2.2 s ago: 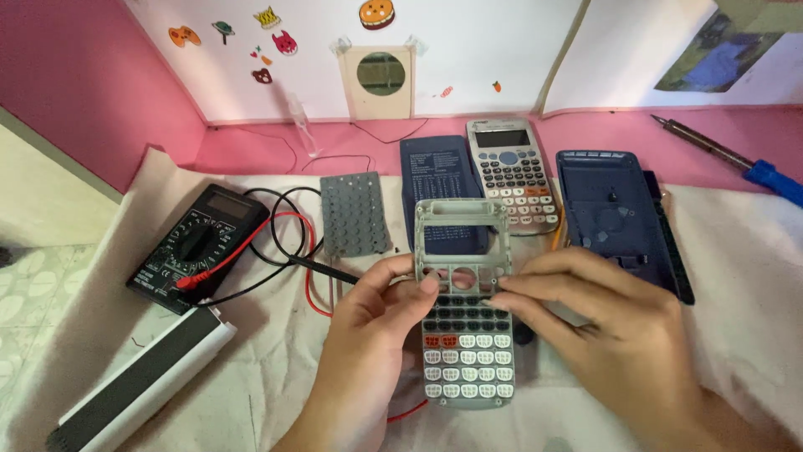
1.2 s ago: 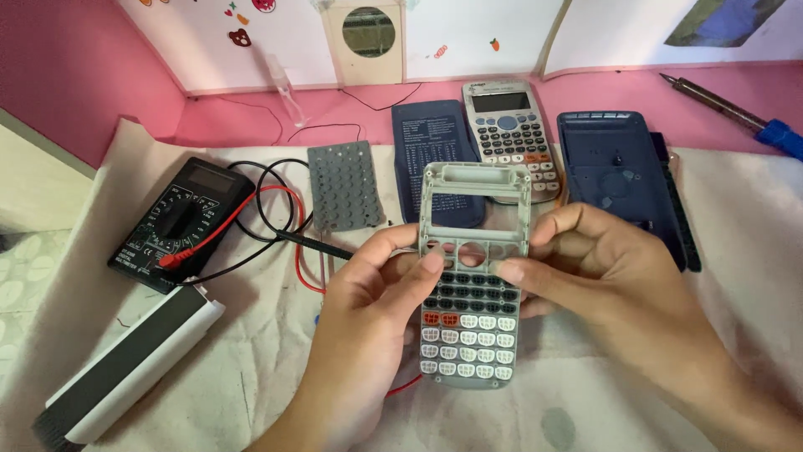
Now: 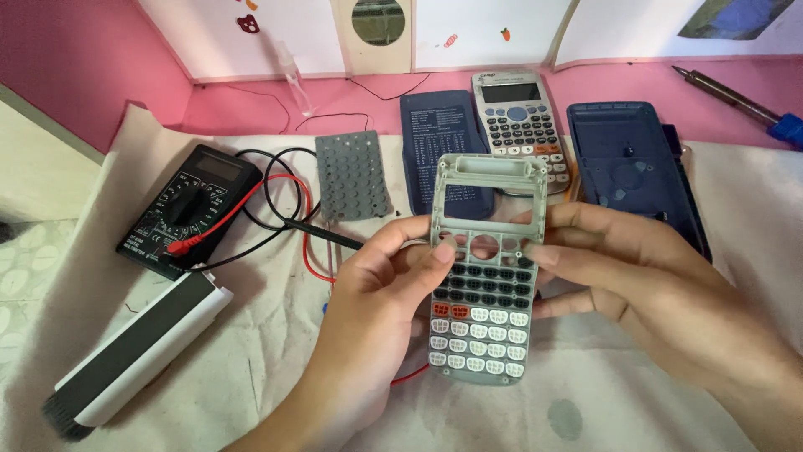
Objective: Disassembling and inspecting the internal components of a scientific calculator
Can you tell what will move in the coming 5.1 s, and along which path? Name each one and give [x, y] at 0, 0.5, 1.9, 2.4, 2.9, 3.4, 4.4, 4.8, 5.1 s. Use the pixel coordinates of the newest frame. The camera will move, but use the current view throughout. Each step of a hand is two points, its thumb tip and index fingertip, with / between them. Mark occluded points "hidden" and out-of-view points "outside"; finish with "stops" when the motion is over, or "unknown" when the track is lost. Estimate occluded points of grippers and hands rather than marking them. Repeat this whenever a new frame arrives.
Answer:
grey calculator front shell with keys: [484, 272] [486, 273] [478, 274] [480, 272] [449, 248] [442, 241] [476, 261] [485, 272] [485, 273]
small black calculator key: [629, 152] [629, 152] [629, 152] [629, 152] [629, 148] [629, 144] [518, 252] [508, 261] [511, 263]
left hand: [448, 247]/[457, 230] [452, 250]/[462, 232] [448, 246]/[454, 232] [451, 249]/[455, 232] [433, 233]/[428, 207] [409, 221]/[408, 205] [442, 236]/[435, 219] [455, 249]/[459, 228] [452, 245]/[454, 228]
right hand: [539, 253]/[500, 222] [533, 266]/[500, 237] [526, 261]/[485, 232] [527, 264]/[491, 235] [611, 186]/[568, 159] [647, 152]/[631, 126] [531, 263]/[530, 251] [526, 265]/[519, 252] [522, 277]/[522, 261]

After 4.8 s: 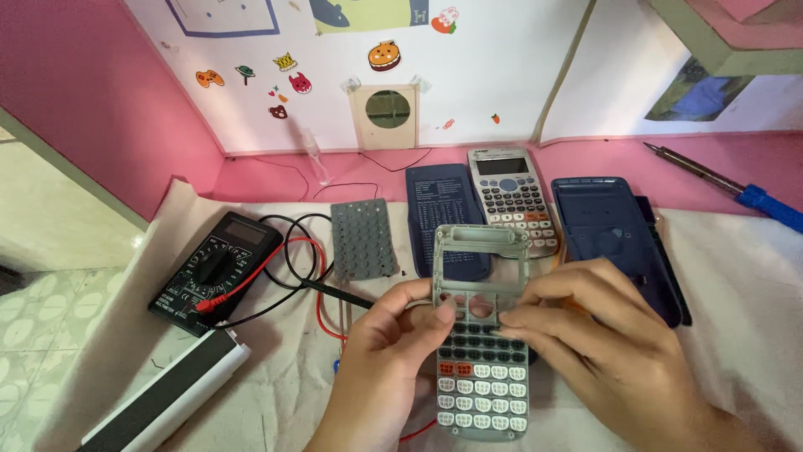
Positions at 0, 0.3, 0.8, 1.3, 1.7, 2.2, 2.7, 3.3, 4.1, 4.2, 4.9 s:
grey calculator front shell with keys: [482, 333] [482, 334] [477, 332] [474, 329] [463, 316] [459, 319] [463, 319] [469, 326] [504, 352] stops
small black calculator key: hidden hidden hidden hidden [642, 317] [642, 317] [641, 319] [631, 302] [490, 336] [486, 335] hidden
left hand: [453, 311]/[457, 291] [451, 308]/[452, 291] [449, 307]/[453, 291] [440, 301]/[444, 284] [426, 296]/[432, 284] [426, 298]/[431, 283] [439, 289]/[444, 279] [448, 287]/[452, 282] [465, 319]/[469, 314] stops
right hand: [515, 330]/[508, 318] [511, 341]/[511, 326] [490, 367]/[504, 324] [532, 313]/[538, 280] [669, 199]/[663, 190] [660, 235]/[651, 228] [675, 260]/[667, 252] [657, 279]/[649, 267] [499, 338]/[499, 338] [500, 340]/[490, 336] [489, 390]/[480, 341]

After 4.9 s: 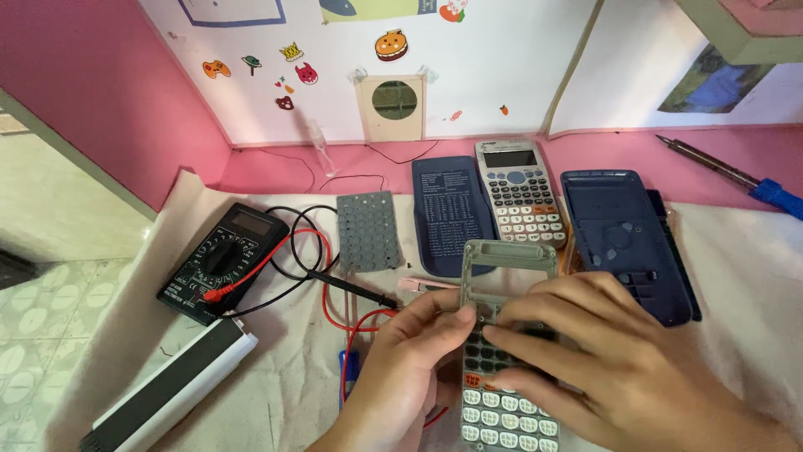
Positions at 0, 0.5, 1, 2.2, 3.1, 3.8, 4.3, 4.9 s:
grey calculator front shell with keys: [508, 350] [506, 343] [479, 307] [465, 291] [503, 323] [518, 349] [516, 352] [515, 345]
small black calculator key: hidden hidden hidden [653, 277] [523, 310] [484, 330] [480, 328] hidden
left hand: [471, 312]/[477, 308] [466, 306]/[478, 301] [438, 279]/[446, 273] [425, 268]/[433, 262] [464, 293]/[471, 285] [482, 306]/[478, 314] [476, 311]/[473, 311] [475, 302]/[475, 311]
right hand: [495, 384]/[488, 334] [490, 386]/[495, 323] [569, 289]/[563, 264] [657, 285]/[643, 263] [541, 311]/[533, 305] [498, 328]/[486, 327] [496, 338]/[485, 330] [492, 347]/[490, 319]

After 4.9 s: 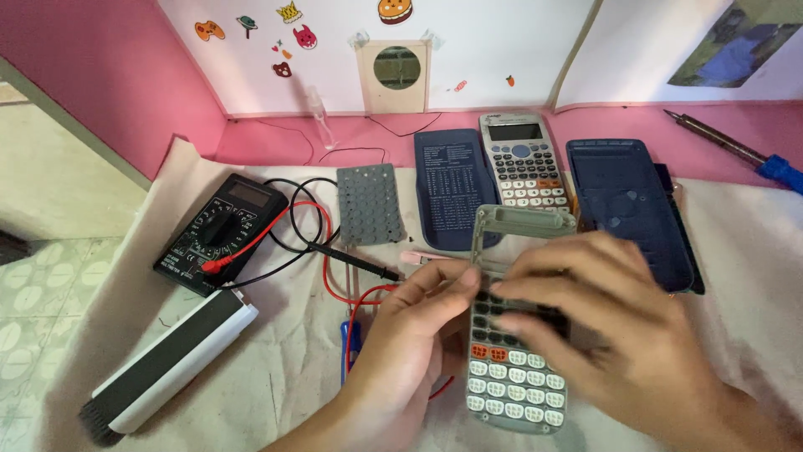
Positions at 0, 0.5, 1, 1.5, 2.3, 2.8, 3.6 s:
grey calculator front shell with keys: [518, 320] [489, 288] [514, 309] [512, 306] [524, 306] [536, 308] [523, 347]
left hand: [478, 278]/[478, 286] [443, 255]/[451, 258] [472, 274]/[480, 270] [465, 272]/[466, 253] [627, 162]/[624, 164] [597, 253]/[604, 271] [617, 274]/[617, 278]
right hand: [497, 321]/[495, 293] [541, 282]/[523, 217] [513, 301]/[468, 281] [514, 296]/[473, 268] [514, 325]/[477, 287] [519, 318]/[516, 267] [506, 351]/[502, 290]

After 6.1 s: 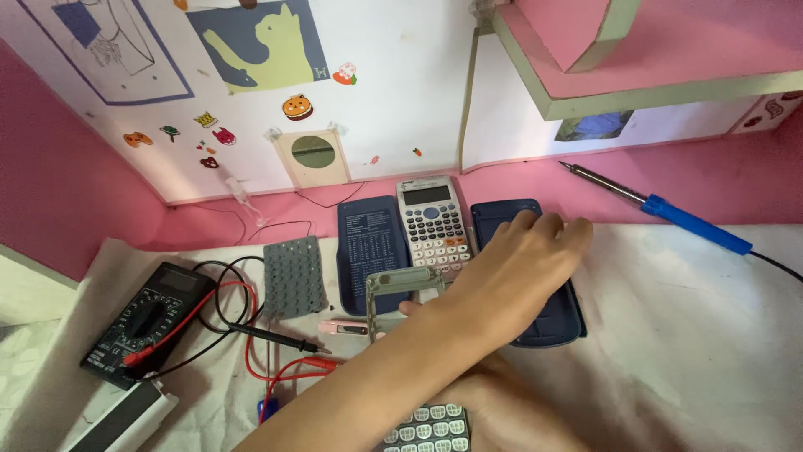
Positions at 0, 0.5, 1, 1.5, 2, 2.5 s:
grey calculator front shell with keys: hidden [426, 362] [426, 349] [397, 338] [410, 334] [418, 339]
left hand: [520, 265]/[566, 246] [445, 263]/[474, 222] [373, 312]/[371, 283] [375, 321]/[383, 313] [355, 311]/[372, 308] [358, 333]/[364, 332]

